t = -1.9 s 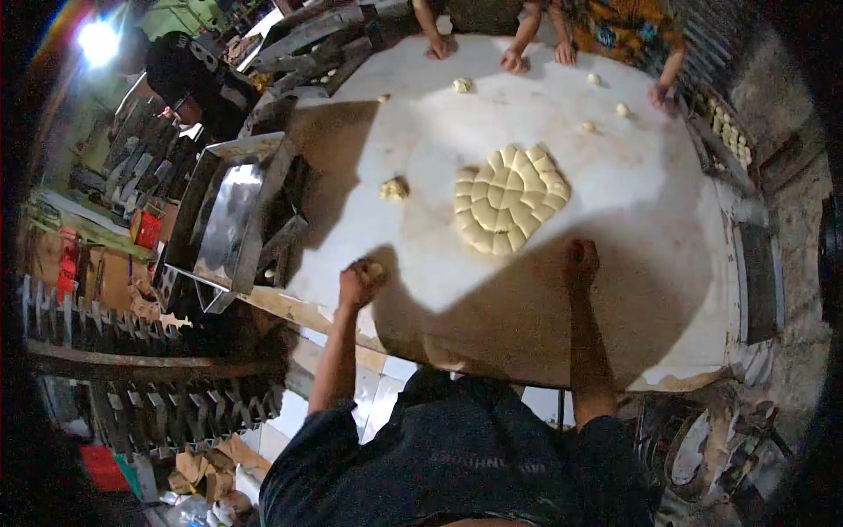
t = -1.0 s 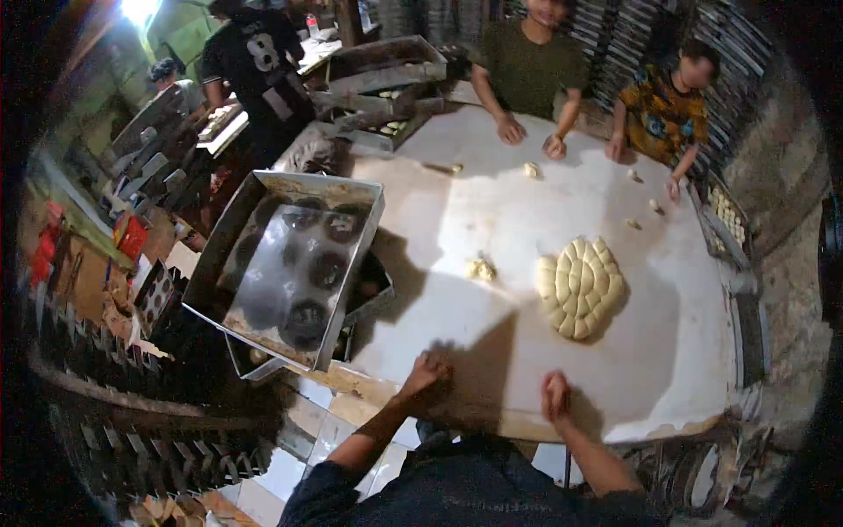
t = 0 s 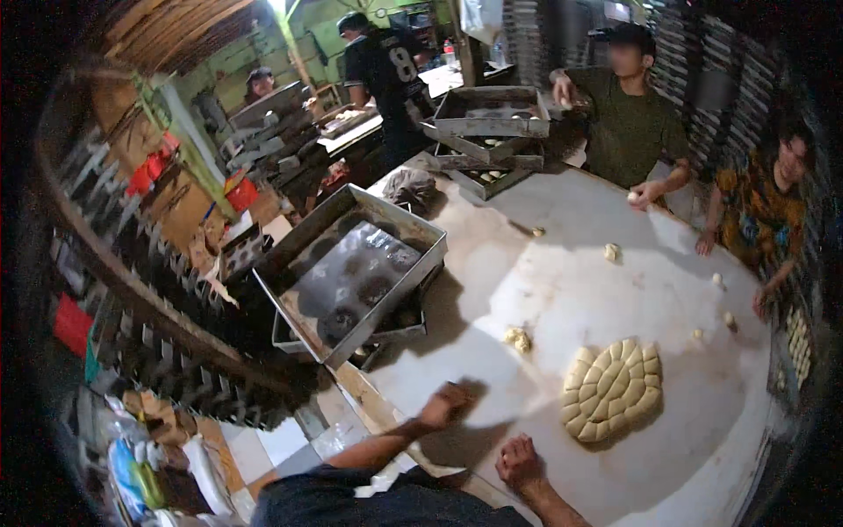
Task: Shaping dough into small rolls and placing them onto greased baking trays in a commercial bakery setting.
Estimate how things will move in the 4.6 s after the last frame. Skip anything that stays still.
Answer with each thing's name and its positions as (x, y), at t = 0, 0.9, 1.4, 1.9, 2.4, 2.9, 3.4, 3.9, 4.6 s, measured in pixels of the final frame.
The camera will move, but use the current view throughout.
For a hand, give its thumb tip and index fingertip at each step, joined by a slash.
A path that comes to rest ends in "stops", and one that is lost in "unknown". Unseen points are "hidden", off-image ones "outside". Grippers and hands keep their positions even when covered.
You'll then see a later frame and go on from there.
pale dough ball: hidden (513, 444) (331, 350) (331, 340) stops
left hand: (465, 399)/(477, 381) (461, 412)/(467, 394) (321, 326)/(333, 308) (331, 340)/(337, 292) (570, 349)/(580, 337) (526, 360)/(527, 343) (459, 406)/(467, 405) (427, 407)/(423, 391) (474, 365)/(478, 352)
right hand: (504, 451)/(508, 444) (511, 437)/(514, 431) (325, 350)/(327, 331) (510, 427)/(514, 431) (539, 468)/(543, 470) (550, 463)/(551, 466) (467, 414)/(481, 410) (506, 456)/(514, 456) (504, 418)/(514, 411)

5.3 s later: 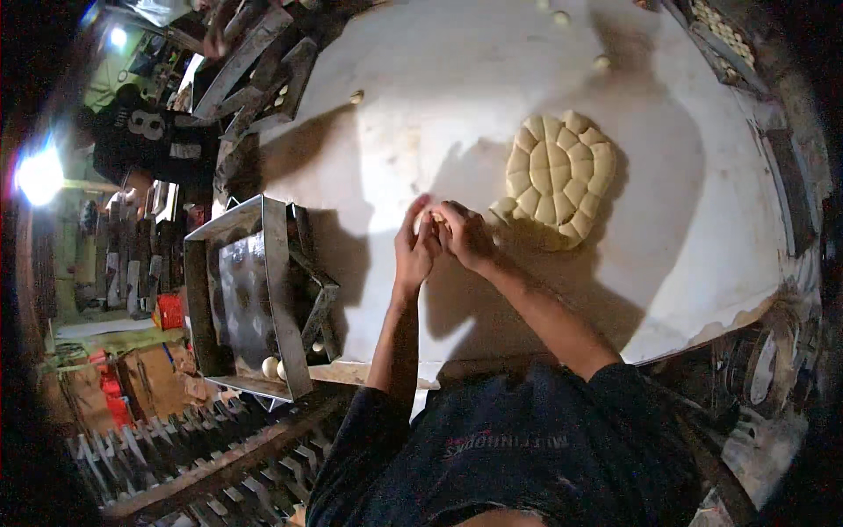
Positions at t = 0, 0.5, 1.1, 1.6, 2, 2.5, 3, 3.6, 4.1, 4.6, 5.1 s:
pale dough ball: hidden hidden hidden hidden hidden hidden hidden (390, 395) (258, 351) (236, 377) (236, 377)
pale dough ball: hidden hidden hidden hidden hidden hidden (517, 295) (496, 315) (237, 372) (249, 370) (249, 370)
small ragged yellow lump: (435, 215) (419, 218) (402, 223) stops
left hand: (428, 211)/(428, 196) (460, 250)/(463, 243) (374, 338)/(384, 336) (405, 343)/(407, 333) (424, 328)/(416, 314) (424, 319)/(421, 306) (407, 308)/(408, 302) (383, 393)/(384, 370) (256, 352)/(255, 338) (426, 326)/(423, 287) (531, 220)/(513, 202)
right hand: (437, 212)/(437, 204) (494, 223)/(504, 220) (381, 342)/(388, 330) (410, 343)/(422, 338) (509, 334)/(515, 326) (505, 321)/(503, 311) (509, 288)/(507, 284) (493, 295)/(496, 298) (259, 369)/(251, 357) (534, 295)/(538, 295) (557, 266)/(565, 262)

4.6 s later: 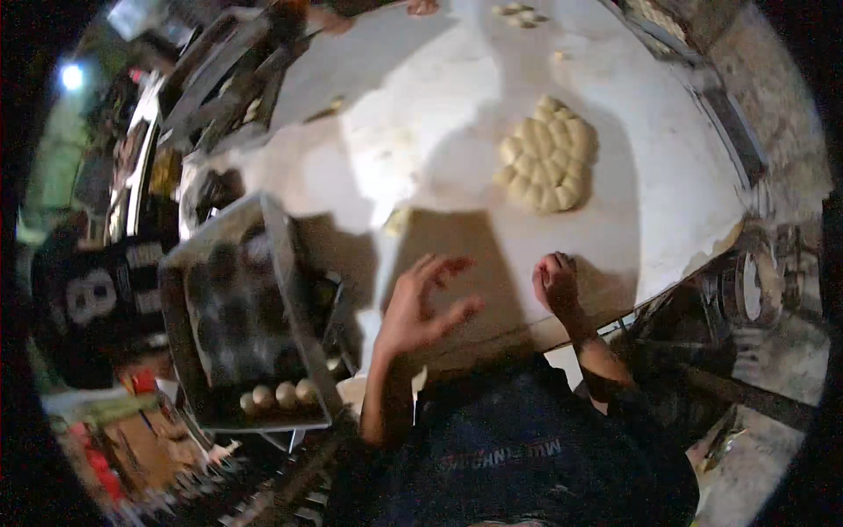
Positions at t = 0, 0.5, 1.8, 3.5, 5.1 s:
small ragged yellow lump: (396, 220) (396, 220) (396, 220) (448, 218) (395, 227)
left hand: (467, 296)/(455, 256) (520, 196)/(497, 185) (387, 300)/(385, 291) (451, 250)/(437, 226) (404, 297)/(404, 288)
right hand: (537, 265)/(540, 264) (553, 233)/(557, 230) (510, 289)/(520, 282) (522, 245)/(532, 248) (504, 289)/(505, 273)

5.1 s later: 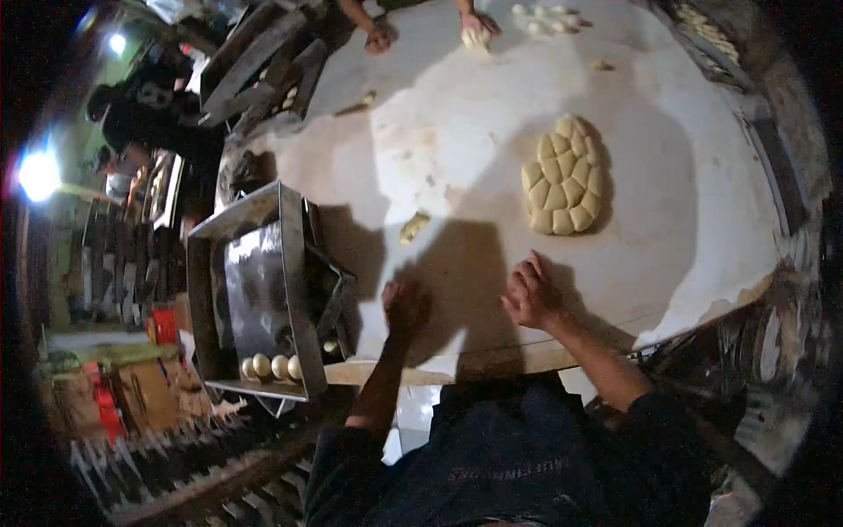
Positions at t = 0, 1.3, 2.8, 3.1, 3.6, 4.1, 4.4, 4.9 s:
pale dough ball: hidden hidden hidden hidden hidden hidden (313, 327) (243, 355)
small ragged yellow lump: (414, 227) (414, 227) (450, 240) (444, 220) stops
left hand: (418, 293)/(420, 285) (444, 307)/(449, 301) (460, 241)/(447, 220) (432, 320)/(429, 301) (419, 318)/(421, 311) (445, 358)/(449, 340) (235, 365)/(223, 349) (229, 353)/(211, 331)
right hand: (511, 301)/(514, 286) (485, 228)/(486, 224) (526, 265)/(533, 268) (543, 318)/(550, 306) (530, 304)/(528, 296) (554, 295)/(561, 289) (303, 326)/(310, 308) (276, 313)/(276, 307)

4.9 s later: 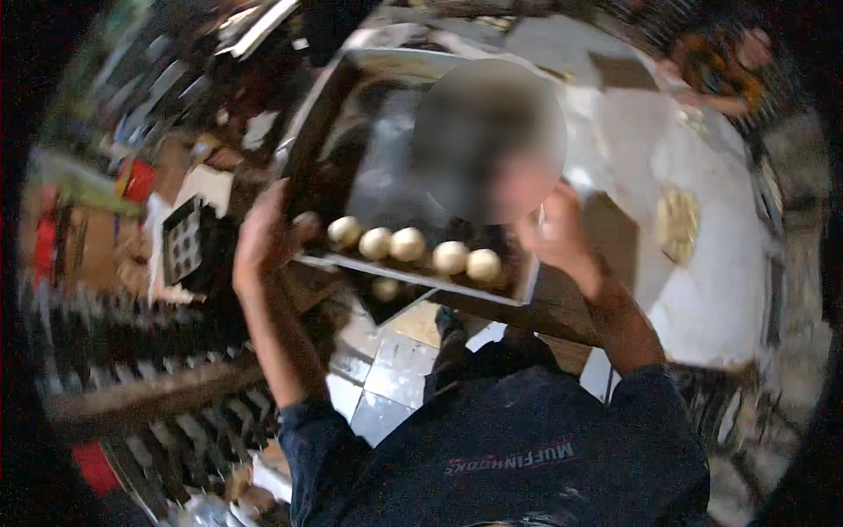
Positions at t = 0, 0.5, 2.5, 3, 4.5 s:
small ragged yellow lump: (600, 203) (600, 203) (600, 203) (600, 203) (630, 219)
left hand: (310, 218)/(300, 174) (644, 260)/(641, 243) (548, 246)/(543, 226) (556, 229)/(550, 219) (641, 242)/(622, 221)
right hand: (515, 193)/(512, 186) (647, 312)/(651, 308) (638, 296)/(645, 292) (637, 267)/(641, 263) (651, 274)/(650, 278)

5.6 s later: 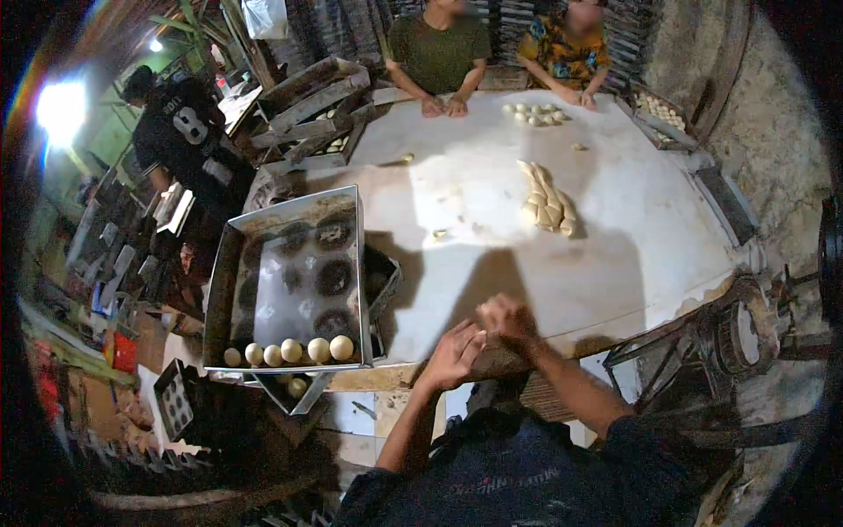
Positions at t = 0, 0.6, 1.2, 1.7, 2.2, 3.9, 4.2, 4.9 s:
pale dough ball: hidden hidden hidden hidden (349, 331) (326, 321) stops
pale dough ball: hidden hidden hidden hidden (466, 295) hidden (347, 320) (347, 320)
pale dough piece: hidden hidden hidden hidden hidden (499, 249) (465, 321) hidden
segmented dough slab: (547, 204) (547, 204) (547, 204) (547, 204) (547, 204) (520, 220) (540, 214) (540, 214)
left hand: (472, 334)/(469, 334) (449, 305)/(441, 298) (454, 309)/(453, 299) (452, 307)/(448, 297) (358, 349)/(356, 314) (509, 255)/(502, 251) (473, 320)/(464, 311) (444, 342)/(431, 323)
right hand: (480, 310)/(488, 308) (512, 307)/(519, 299) (500, 296)/(499, 288) (502, 279)/(502, 277) (459, 284)/(458, 286) (578, 295)/(584, 296) (557, 304)/(559, 307) (557, 320)/(564, 314)

